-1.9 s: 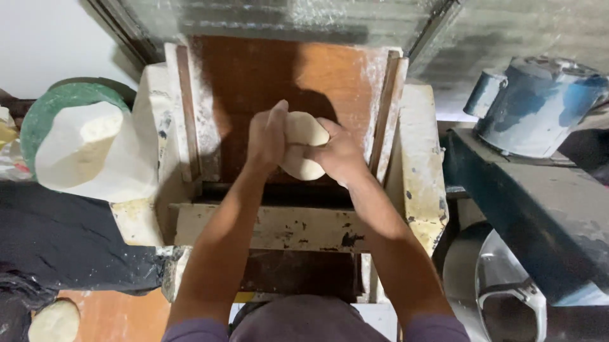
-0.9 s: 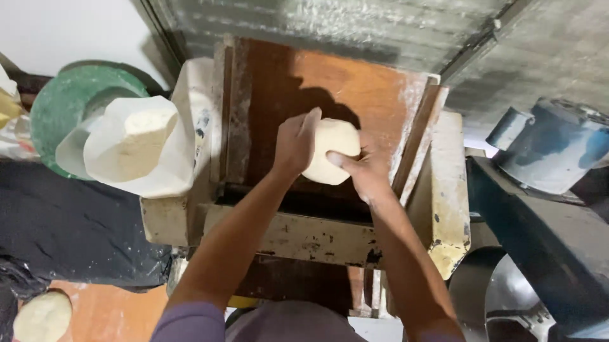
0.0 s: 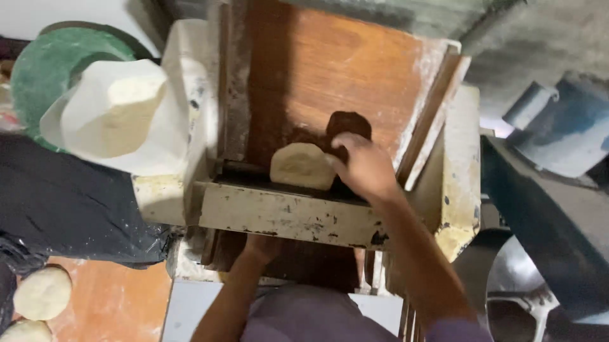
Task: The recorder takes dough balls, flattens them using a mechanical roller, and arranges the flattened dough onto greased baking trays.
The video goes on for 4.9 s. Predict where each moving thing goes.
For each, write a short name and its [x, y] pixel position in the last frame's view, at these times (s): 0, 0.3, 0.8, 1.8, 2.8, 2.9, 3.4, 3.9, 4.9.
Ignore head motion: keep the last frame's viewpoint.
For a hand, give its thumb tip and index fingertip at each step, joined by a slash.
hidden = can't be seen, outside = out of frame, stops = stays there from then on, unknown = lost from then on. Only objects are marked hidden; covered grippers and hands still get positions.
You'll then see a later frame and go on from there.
pale round dough piece: [303, 167] [303, 167] [288, 257] [303, 160] [332, 226] [337, 164] [315, 138] [315, 138] outside
left hand: [267, 243]/[271, 228] [253, 206]/[273, 193] [257, 252]/[272, 242] [301, 228]/[291, 213] [271, 289]/[303, 241] [264, 247]/[284, 208] [296, 235]/[287, 221] [296, 241]/[286, 221] outside
right hand: [326, 163]/[338, 149] [323, 277]/[315, 263] [312, 251]/[315, 238] [317, 150]/[320, 140] [361, 220]/[341, 190] [355, 139]/[341, 120] [327, 163]/[324, 148] [352, 232]/[335, 222] outside

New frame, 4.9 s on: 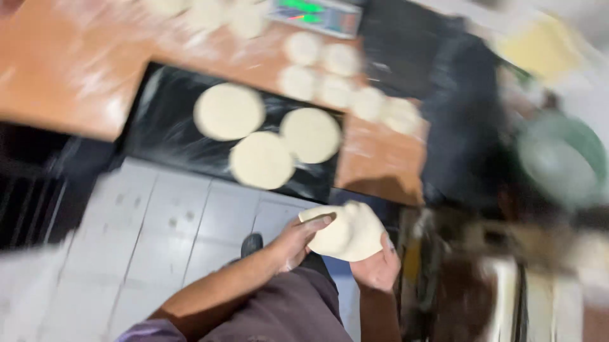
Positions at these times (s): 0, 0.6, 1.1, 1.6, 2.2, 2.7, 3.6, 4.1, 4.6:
pale round dough piece: [344, 231] [166, 122] [142, 117] [143, 117] [149, 120] [144, 119] stops
left hand: [328, 221]/[336, 210] [171, 144]/[175, 144] [157, 137]/[158, 140] [156, 137]/[158, 142] [164, 143]/[163, 150] [168, 137]/[149, 147] [131, 136]/[124, 139] [162, 142]/[146, 134] [165, 144]/[150, 132]
right hand: [388, 233]/[363, 212] [195, 106]/[191, 115] [169, 102]/[160, 105] [163, 101]/[158, 104] [168, 107]/[163, 104] [169, 106]/[164, 97] [136, 104]/[134, 96] [155, 132]/[132, 123] [158, 82]/[147, 73]

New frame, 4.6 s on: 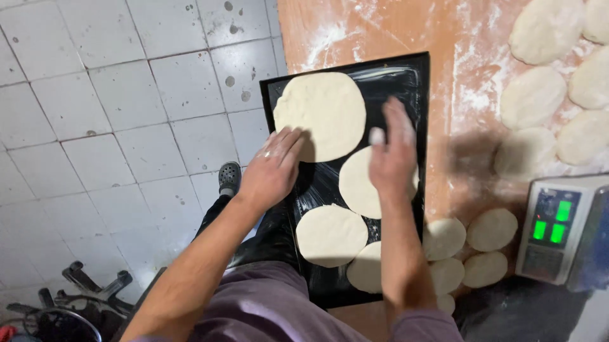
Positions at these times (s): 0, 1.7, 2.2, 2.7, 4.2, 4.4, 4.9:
black greased baking tray: [348, 182] [203, 169] outside hidden hidden hidden hidden
black greased baking tray: hidden hidden hidden hidden [112, 201] [257, 258] [353, 288]
left hand: [292, 164]/[299, 140] [77, 200]/[81, 190] outside unknown
right hand: [374, 130]/[384, 108] [300, 268]/[298, 257] unknown

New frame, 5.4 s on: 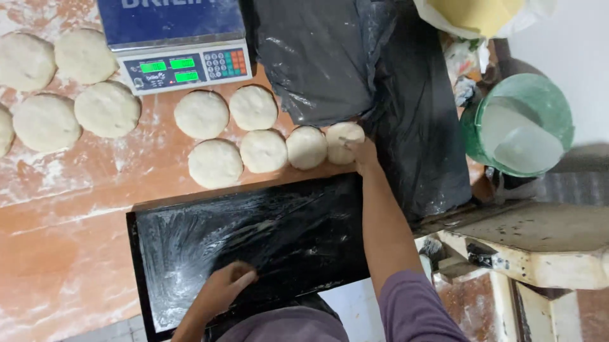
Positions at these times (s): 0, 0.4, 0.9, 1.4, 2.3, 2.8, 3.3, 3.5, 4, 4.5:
pale round dough piece: [344, 143] [369, 200] outside outside outside outside outside outside outside outside
left hand: [252, 273]/[252, 273] [343, 175]/[349, 185] outside outside outside outside outside outside outside outside
right hand: [342, 137]/[352, 135] [377, 207]/[383, 189] outside outside outside outside outside outside outside outside

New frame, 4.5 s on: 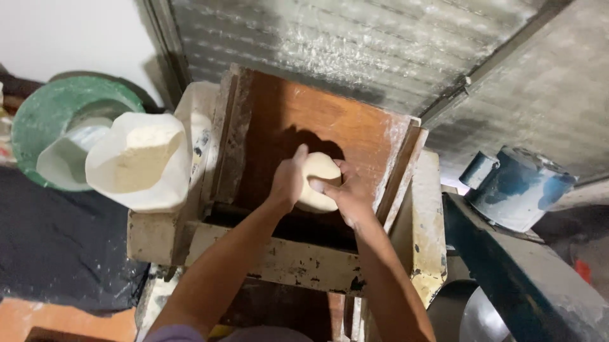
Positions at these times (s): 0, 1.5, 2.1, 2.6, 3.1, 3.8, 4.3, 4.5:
pale round dough piece: [319, 181] [280, 220] [263, 303] [306, 210] [282, 205] [263, 322] [311, 178] [298, 172]
left hand: [300, 146]/[317, 162] [235, 249]/[258, 235] [224, 301]/[249, 289] [237, 300]/[249, 287] [227, 258]/[248, 247] [227, 326]/[251, 311] [234, 282]/[239, 278] [228, 297]/[244, 308]
right hand: [317, 182]/[327, 165] [310, 285]/[302, 275] [287, 288]/[284, 275] [316, 182]/[308, 165] [303, 238]/[301, 243] [288, 296]/[280, 290] [323, 160]/[320, 143] [312, 152]/[310, 138]

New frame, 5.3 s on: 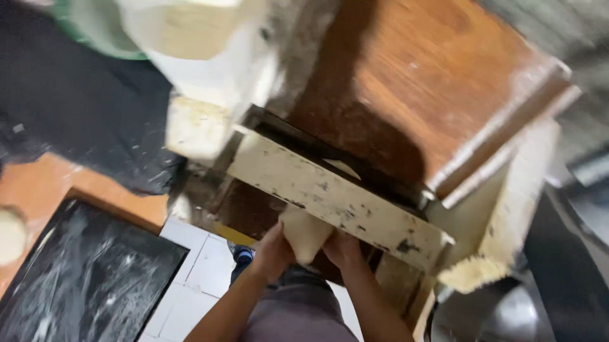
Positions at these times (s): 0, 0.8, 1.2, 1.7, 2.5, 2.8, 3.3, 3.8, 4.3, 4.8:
pale round dough piece: [307, 228] outside outside outside outside outside outside outside stops
pale round dough piece: [9, 237] [9, 237] [9, 237] [9, 237] [9, 237] [9, 237] [9, 237] [9, 237] outside outside
left hand: [278, 216]/[301, 210] outside outside outside outside outside outside outside outside outside/[43, 338]
right hand: [340, 216]/[327, 203] [195, 278]/[163, 304] outside outside outside outside outside [1, 279]/outside outside outside

